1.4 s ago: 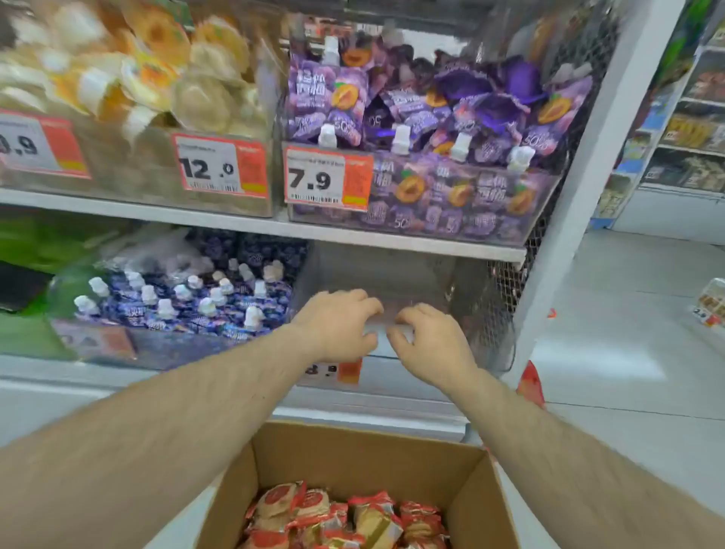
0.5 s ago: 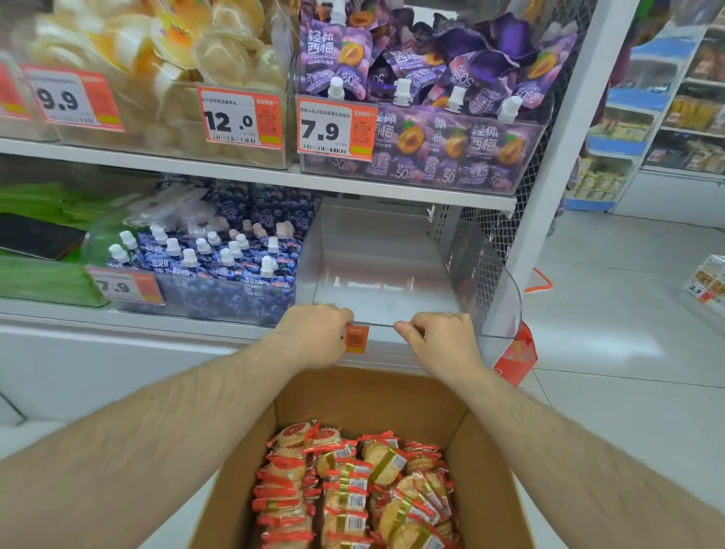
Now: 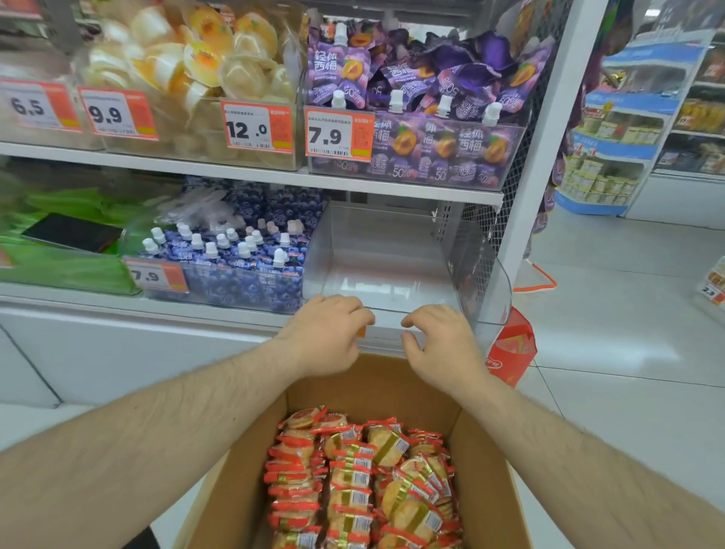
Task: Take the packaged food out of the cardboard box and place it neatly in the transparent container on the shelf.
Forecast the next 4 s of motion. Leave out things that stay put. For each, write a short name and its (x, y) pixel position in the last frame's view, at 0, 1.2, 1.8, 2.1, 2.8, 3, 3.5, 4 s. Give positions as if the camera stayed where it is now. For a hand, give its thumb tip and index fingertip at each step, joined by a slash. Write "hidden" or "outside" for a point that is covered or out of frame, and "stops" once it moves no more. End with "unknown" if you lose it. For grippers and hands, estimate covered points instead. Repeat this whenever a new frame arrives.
red-trimmed rice cracker packet: hidden (348, 417) (330, 390) (330, 377) (313, 326) (321, 332) (342, 344) (345, 347)
red-trimmed rice cracker packet: hidden (390, 467) (387, 470) (384, 473) (397, 360) (396, 356) (412, 334) (377, 345)
left hand: (356, 334)/(375, 312) (349, 422)/(363, 414) (332, 400)/(350, 396) (339, 364)/(360, 383) (321, 312)/(334, 322) (329, 315)/(341, 326) (340, 332)/(341, 331) (357, 368)/(382, 342)
right hand: (406, 333)/(405, 328) (412, 484)/(415, 479) (388, 449)/(396, 460) (381, 480)/(387, 484) (400, 370)/(401, 345) (394, 365)/(405, 347) (433, 348)/(430, 328) (414, 355)/(392, 339)

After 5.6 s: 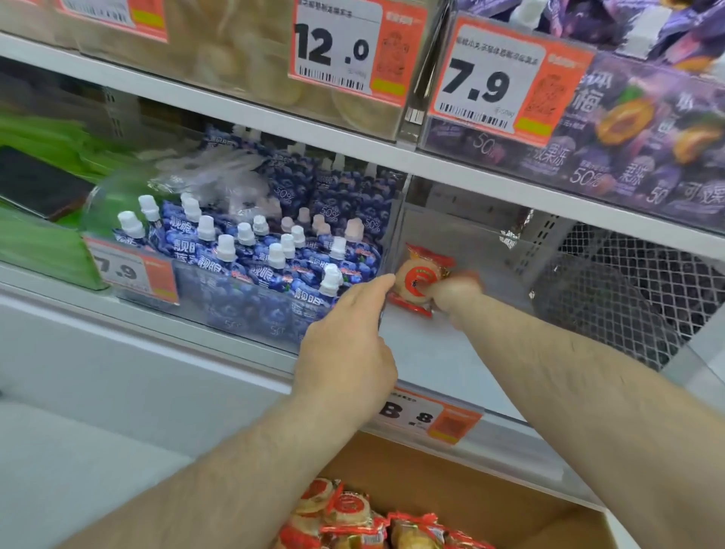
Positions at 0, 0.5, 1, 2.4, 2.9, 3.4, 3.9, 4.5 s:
left hand: (371, 328)/(384, 257) (376, 331)/(391, 260) (442, 363)/(444, 329) (411, 543)/outside outside/(406, 504) outside/(419, 478) (427, 545)/(466, 469) (471, 524)/(491, 406)
right hand: (410, 289)/(428, 292) (410, 283)/(417, 275) (443, 302)/(451, 292) outside unknown

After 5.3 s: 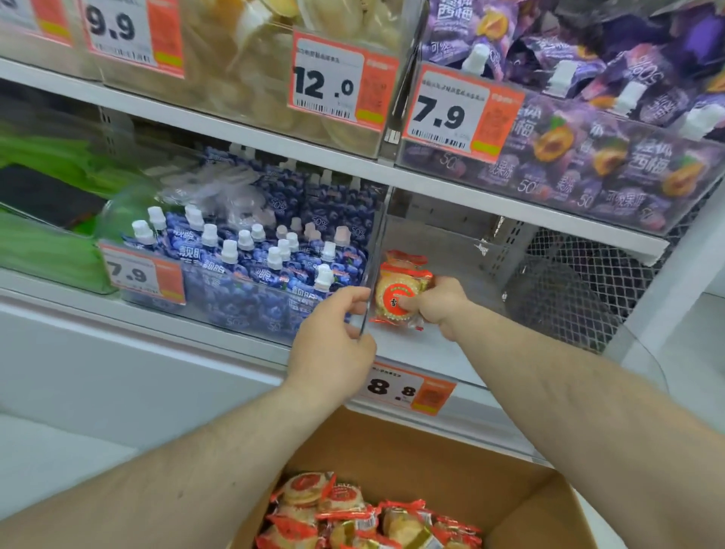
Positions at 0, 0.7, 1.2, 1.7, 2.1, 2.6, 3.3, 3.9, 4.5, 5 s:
red-trimmed rice cracker packet: hidden hidden hidden hidden hidden hidden outside (374, 530) (371, 524) (364, 524)
red-trimmed rice cracker packet: outside outside outside outside outside outside outside outside outside (444, 528)
left hand: (369, 333)/(373, 287) (369, 331)/(378, 286) (375, 333)/(373, 290) (371, 334)/(370, 297) (375, 331)/(365, 295) (387, 449)/(398, 442) (351, 525)/(367, 512) (356, 542)/(372, 514) (358, 501)/(395, 512) (379, 486)/(383, 494)
right hand: (391, 304)/(411, 293) (399, 301)/(414, 288) (412, 296)/(431, 289) (398, 276)/(413, 284) (408, 280)/(423, 292) (413, 371)/(408, 380) outside (407, 518)/(385, 498) outside (459, 548)/(469, 542)

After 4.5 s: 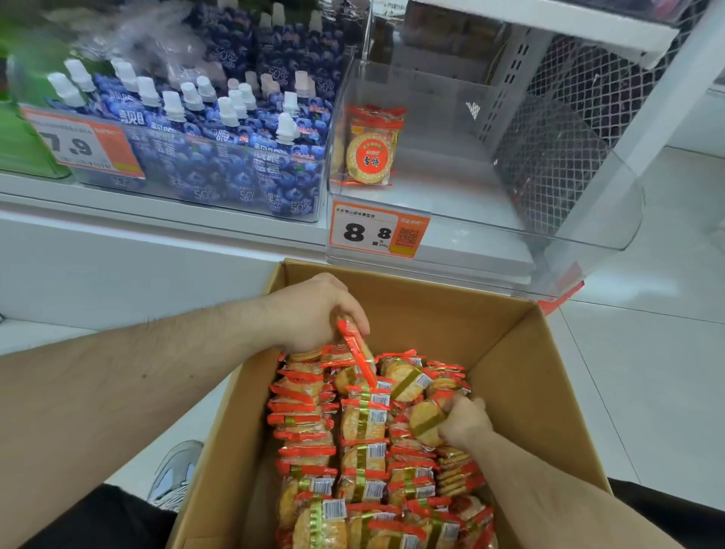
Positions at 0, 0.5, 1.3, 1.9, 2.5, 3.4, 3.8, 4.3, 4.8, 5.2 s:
red-trimmed rice cracker packet: (356, 349) (347, 347) (384, 313) (370, 237) hidden hidden hidden hidden hidden hidden
red-trimmed rice cracker packet: (429, 420) (422, 350) (452, 327) (411, 256) (378, 158) (366, 167) stops
red-trimmed rice cracker packet: hidden hidden hidden hidden hidden hidden hidden (367, 403) (356, 360) (342, 342)
left hand: (343, 335)/(375, 337) (359, 317)/(363, 324) (369, 343)/(393, 245) (407, 285)/(412, 198) (353, 184)/(316, 136) (366, 192)/(367, 161) (364, 357)/(374, 338) unknown
right hand: (446, 427)/(447, 409) (437, 368)/(446, 364) (473, 364)/(485, 369) (422, 267)/(467, 227) (388, 162)/(398, 157) (396, 167)/(415, 151) (410, 312)/(407, 313) (373, 432)/(378, 424) (376, 375)/(383, 368) (378, 450)/(373, 424)

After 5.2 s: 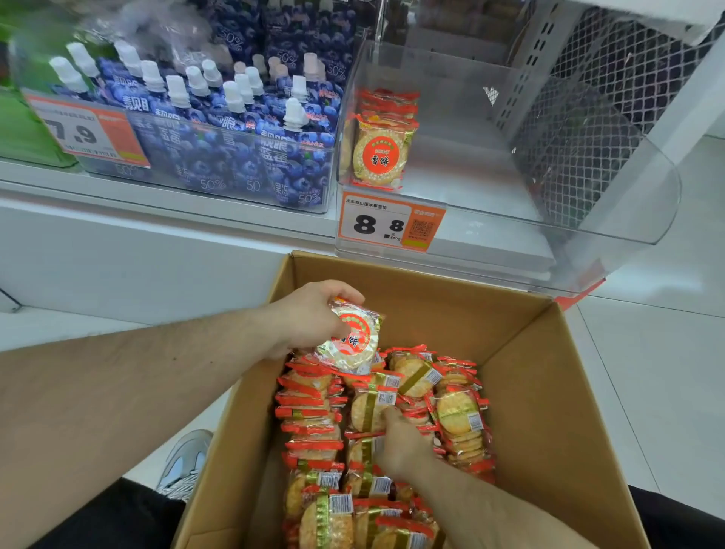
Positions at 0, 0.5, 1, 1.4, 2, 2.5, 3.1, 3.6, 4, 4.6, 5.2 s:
red-trimmed rice cracker packet: (350, 337) (356, 305) (370, 290) (358, 245) hidden hidden hidden hidden hidden hidden hidden
red-trimmed rice cracker packet: (368, 448) (420, 354) (454, 301) (399, 268) (431, 136) (381, 171) (379, 171) (379, 165) stops
red-trimmed rice cracker packet: hidden (370, 408) (370, 408) (370, 408) (370, 408) (370, 408) (370, 408) (370, 408) (366, 413) (347, 332) (332, 327)
left hand: (349, 333)/(367, 301) (336, 306)/(371, 268) (350, 292)/(380, 237) (395, 276)/(393, 221) (372, 162)/(344, 82) (347, 172)/(346, 151) (352, 164)/(338, 140) (372, 363)/(376, 351) (363, 363)/(368, 350) (351, 330)/(370, 304) (326, 330)/(363, 302)
right hand: (386, 445)/(381, 418) (452, 381)/(440, 364) (491, 336)/(496, 335) (448, 325)/(427, 304) (439, 149)/(449, 118) (377, 178)/(392, 162) (384, 169)/(413, 150) (405, 323)/(403, 325) (380, 417)/(382, 394) (388, 363)/(392, 332) (435, 392)/(433, 373)

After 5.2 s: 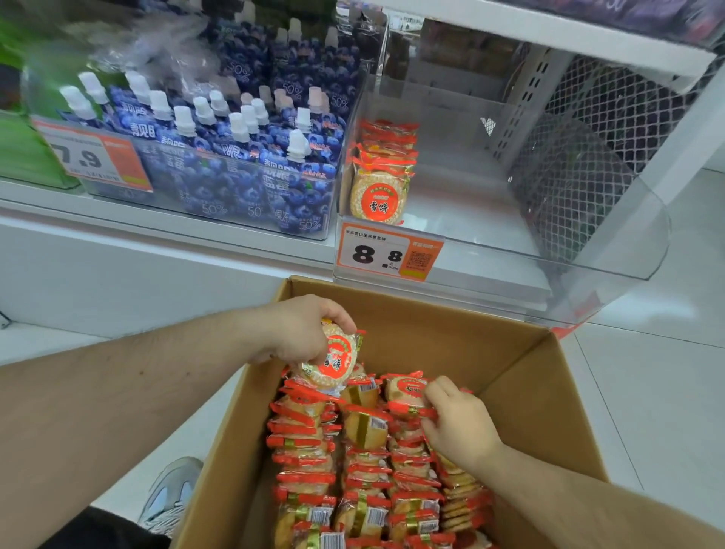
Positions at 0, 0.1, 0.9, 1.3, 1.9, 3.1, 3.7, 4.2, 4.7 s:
red-trimmed rice cracker packet: (328, 358) (327, 352) (350, 301) hidden hidden hidden hidden hidden hidden
red-trimmed rice cracker packet: (408, 394) (414, 383) (387, 313) (399, 262) (382, 205) stops
red-trimmed rice cracker packet: (365, 429) (365, 429) (365, 429) (365, 429) (365, 429) (365, 429) (366, 433) (328, 335) (312, 328)
red-trimmed rice cracker packet: hidden hidden hidden hidden hidden (352, 395) (352, 395) (352, 395) (350, 379)
left hand: (322, 359)/(360, 332) (315, 349)/(358, 325) (370, 331)/(391, 260) (382, 277)/(373, 183) (348, 210)/(343, 187) (368, 362)/(360, 361) (350, 359)/(349, 361) (324, 343)/(348, 301) (306, 331)/(334, 289)
right hand: (430, 424)/(428, 403) (443, 414)/(440, 398) (424, 368)/(421, 342) (396, 275)/(415, 208) (379, 223)/(398, 180) (389, 385)/(382, 381) (372, 420)/(375, 425) (361, 355)/(355, 358) (358, 390)/(358, 386)

